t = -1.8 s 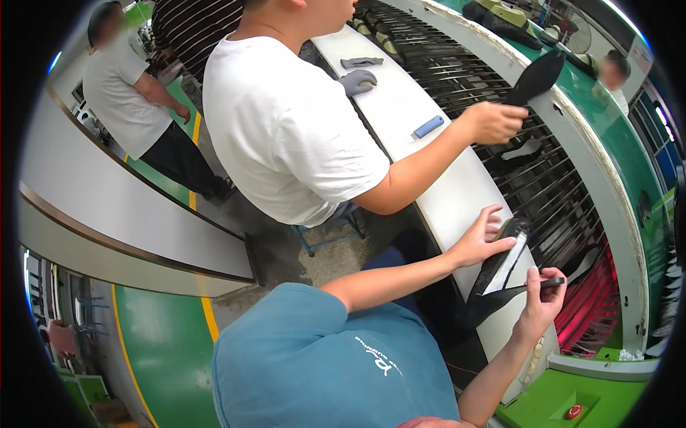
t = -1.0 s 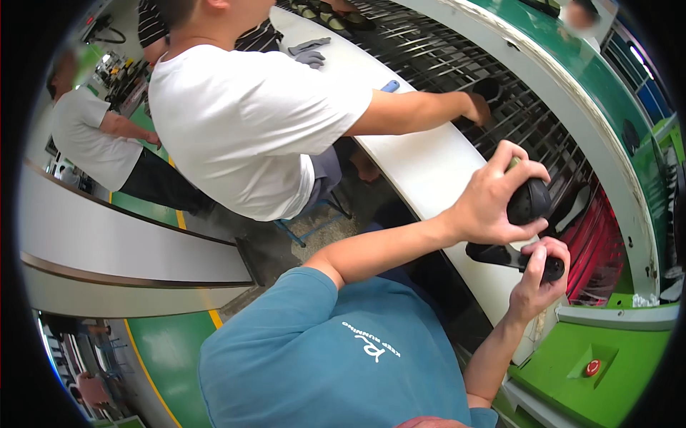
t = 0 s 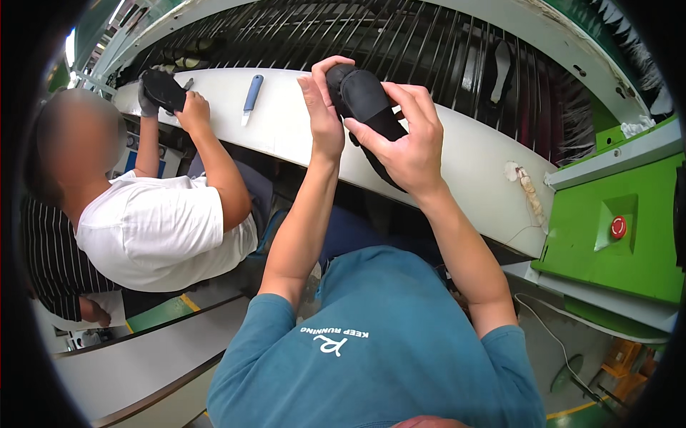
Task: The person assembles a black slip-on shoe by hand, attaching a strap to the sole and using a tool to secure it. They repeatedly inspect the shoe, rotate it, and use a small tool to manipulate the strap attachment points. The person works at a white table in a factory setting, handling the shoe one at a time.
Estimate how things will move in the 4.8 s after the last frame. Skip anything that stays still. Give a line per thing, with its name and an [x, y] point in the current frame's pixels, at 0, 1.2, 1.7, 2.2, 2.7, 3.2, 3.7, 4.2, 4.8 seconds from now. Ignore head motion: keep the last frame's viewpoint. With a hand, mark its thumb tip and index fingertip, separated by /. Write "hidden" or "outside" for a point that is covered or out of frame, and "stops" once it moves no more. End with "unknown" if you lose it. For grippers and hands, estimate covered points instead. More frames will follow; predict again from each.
black dotted shoe on green last: [345, 88] [362, 87] [364, 89] [358, 104] [356, 158] [347, 171] [345, 155] [387, 159] [384, 168]
black shoe sole: [377, 126] [392, 131] [394, 134] [387, 139] [382, 210] [372, 218] [370, 203] [399, 179] [390, 191]
left hand: [294, 80]/[348, 63] [368, 82]/[364, 61] [394, 95]/[367, 64] [372, 110]/[358, 77] [348, 173]/[358, 130] [367, 191]/[359, 148] [359, 169]/[354, 132] [358, 156]/[349, 133] [354, 186]/[345, 157]
right hand: [352, 126]/[382, 89] [369, 127]/[397, 88] [376, 133]/[400, 93] [363, 152]/[391, 107] [374, 195]/[386, 175] [364, 203]/[382, 185] [364, 183]/[385, 163] [386, 170]/[394, 158] [375, 186]/[383, 177]

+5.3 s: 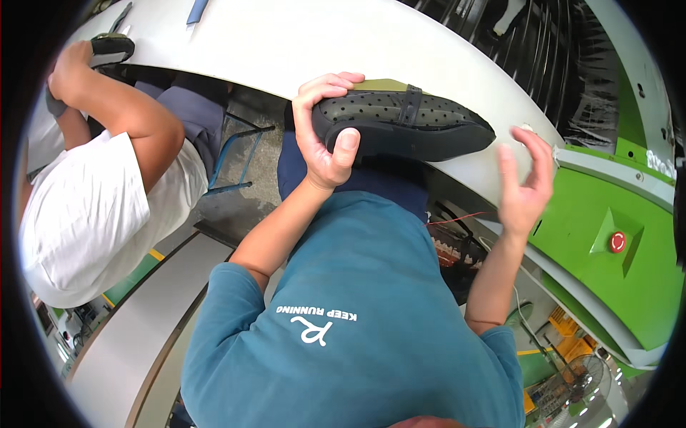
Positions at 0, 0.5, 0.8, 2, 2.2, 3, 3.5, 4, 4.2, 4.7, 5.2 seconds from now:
black dotted shoe on green last: [402, 116] [386, 115] [386, 114] [415, 116] [414, 121] [384, 111] [385, 110] [393, 114] [401, 112] [394, 116] [390, 118]
black shoe sole: [413, 143] [406, 147] [406, 139] [422, 139] [422, 145] [386, 140] [380, 139] [390, 147] hidden hidden hidden
tape-wrapped pointed tool with red wire: [538, 164] [538, 164] [538, 164] [549, 167] [546, 198] [434, 83] [409, 84] [418, 92] [456, 89] [424, 89] [404, 87]
left hand: [357, 133]/[338, 90] [356, 135]/[337, 91] [351, 124]/[337, 87] [376, 121]/[366, 81] [381, 133]/[375, 92] [384, 145]/[386, 105] [384, 142]/[384, 107] [403, 153]/[393, 105] [402, 145]/[395, 101] [402, 147]/[395, 102] [402, 146]/[397, 106]
right hand: [497, 145]/[514, 130] [377, 138]/[389, 133] [375, 132]/[388, 129] [556, 140]/[558, 131] [635, 211]/[614, 161] [548, 27]/[488, 15] [535, 25]/[428, 30] [517, 43]/[428, 49] [564, 45]/[497, 40] [509, 27]/[451, 41] [499, 26]/[387, 40]

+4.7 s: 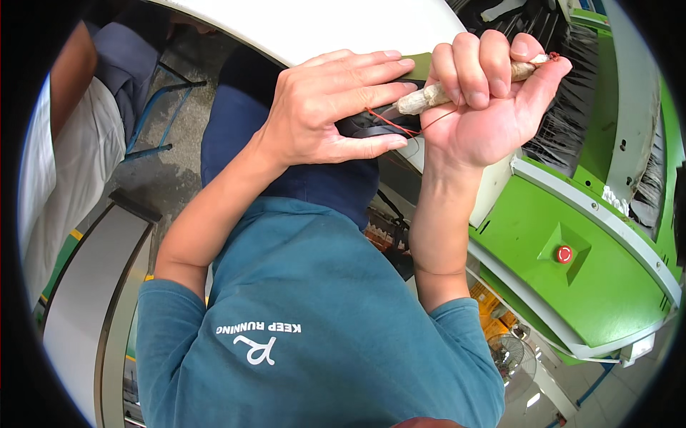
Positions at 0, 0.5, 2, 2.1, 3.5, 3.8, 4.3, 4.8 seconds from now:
black dotted shoe on green last: [397, 98] [391, 99] [499, 121] [496, 117] [441, 101] [432, 99] [444, 96] [451, 105]
black shoe sole: hidden hidden hidden hidden [439, 130] [423, 129] stops
tape-wrapped pointed tool with red wire: [461, 86] [463, 79] [454, 83] [433, 72] [500, 164] stops
left hand: [393, 135]/[407, 84] [395, 133]/[408, 89] [385, 130]/[392, 96] [383, 130]/[387, 98] [387, 123]/[408, 79] [377, 118]/[401, 80] [408, 107]/[427, 51] [436, 126]/[454, 82]
right hand: [571, 74]/[536, 66] [599, 94]/[511, 37] [505, 41]/[424, 70] [467, 20]/[398, 65] [428, 132]/[477, 89] [440, 128]/[484, 84] [450, 123]/[482, 92] [465, 121]/[486, 94]

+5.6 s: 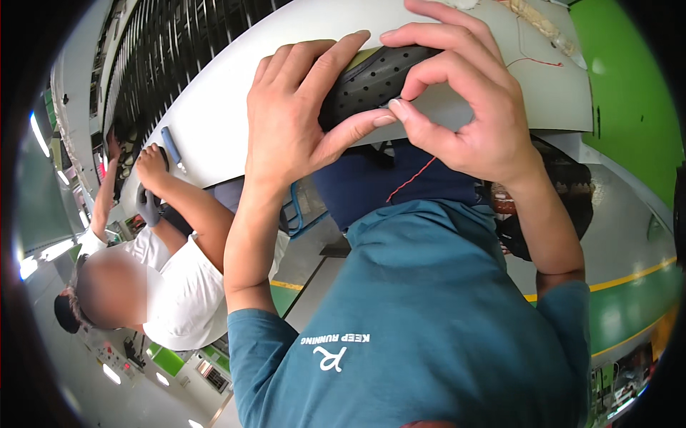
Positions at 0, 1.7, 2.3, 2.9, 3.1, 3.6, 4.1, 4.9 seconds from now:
black dotted shoe on green last: [370, 83] [338, 51] [309, 64] [111, 213] [135, 208] [225, 161] [230, 160] [217, 163]
black shoe sole: hidden [363, 65] [361, 79] [256, 94] [199, 145] [274, 154] [266, 159] [270, 142]
left hand: [384, 118]/[360, 39] [362, 101]/[341, 28] [358, 89]/[340, 27] [289, 94]/[231, 53] [205, 159]/[169, 145] [264, 175]/[252, 157] [271, 170]/[240, 156] [253, 149]/[234, 142]
right hand: [409, 101]/[426, 91] [393, 60]/[385, 7] [403, 49]/[389, 0] [218, 81]/[169, 13] [157, 210]/[81, 212] [273, 165]/[261, 133] [267, 155]/[263, 132] [285, 122]/[286, 105]

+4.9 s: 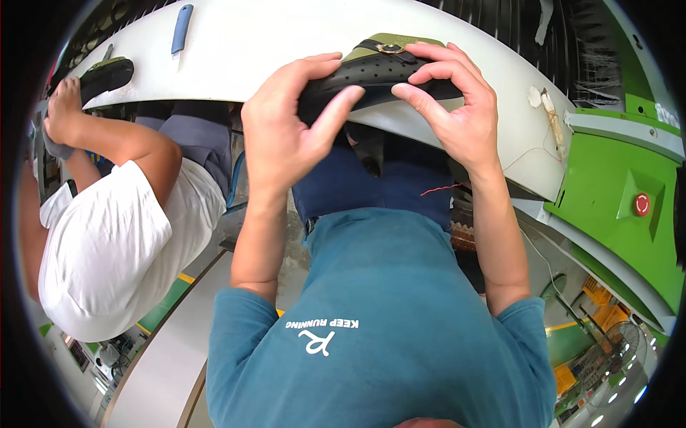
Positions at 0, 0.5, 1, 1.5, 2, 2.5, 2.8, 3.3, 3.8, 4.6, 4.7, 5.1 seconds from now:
black dotted shoe on green last: [375, 73] [388, 74] [398, 70] [400, 68] outside hidden hidden hidden hidden hidden hidden hidden
black shoe sole: [375, 96] [378, 101] [389, 95] [380, 91] [282, 3] hidden hidden hidden hidden hidden hidden hidden
black shoe sole: hidden hidden hidden hidden hidden hidden hidden hidden [566, 85] [533, 92] stops
left hand: [351, 89]/[332, 67] [361, 100]/[330, 85] [350, 101]/[319, 88] [351, 100]/[316, 64] [238, 46]/[213, 18] unknown
right hand: [402, 91]/[419, 81] [398, 93]/[423, 79] [416, 99]/[432, 64] [409, 92]/[427, 47] unknown

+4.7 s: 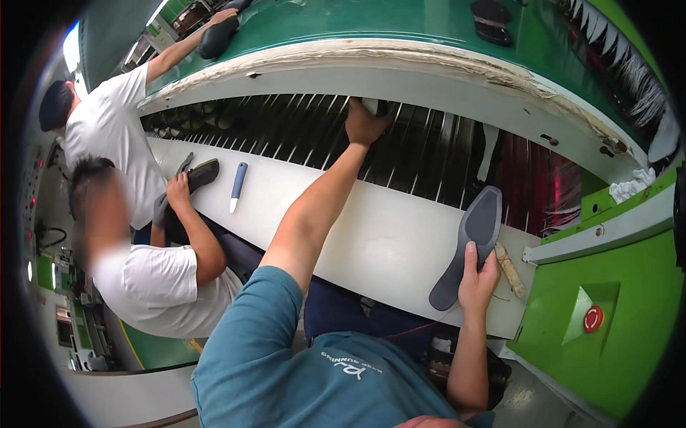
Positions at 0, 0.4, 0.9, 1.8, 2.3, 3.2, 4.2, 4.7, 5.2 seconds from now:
tape-wrapped pointed tool with red wire: [509, 270] [509, 270] [509, 270] [509, 270] [503, 258] [356, 304] [311, 301] [351, 254] [343, 273]
black shoe sole: [469, 246] [468, 246] [456, 277] [371, 293] [334, 309] stops
black dotted shoe on green last: [372, 109] [314, 177] [319, 266] [314, 265] [315, 265] [290, 285] [281, 237] [293, 268] [294, 264]
left hand: [388, 113]/[355, 97] [282, 152]/[283, 152] [380, 271]/[343, 221] [317, 247]/[322, 216] [317, 257]/[321, 222] [349, 280]/[366, 240] [357, 242]/[355, 210] [347, 256]/[351, 225] [343, 261]/[344, 229]
right hand: [472, 245]/[473, 236] [477, 238]/[477, 230] [484, 270]/[483, 248] [408, 270]/[411, 256] [495, 261]/[513, 246] [481, 424]/[279, 329] [273, 419]/[242, 283] [526, 297]/[329, 234] [477, 364]/[287, 272]

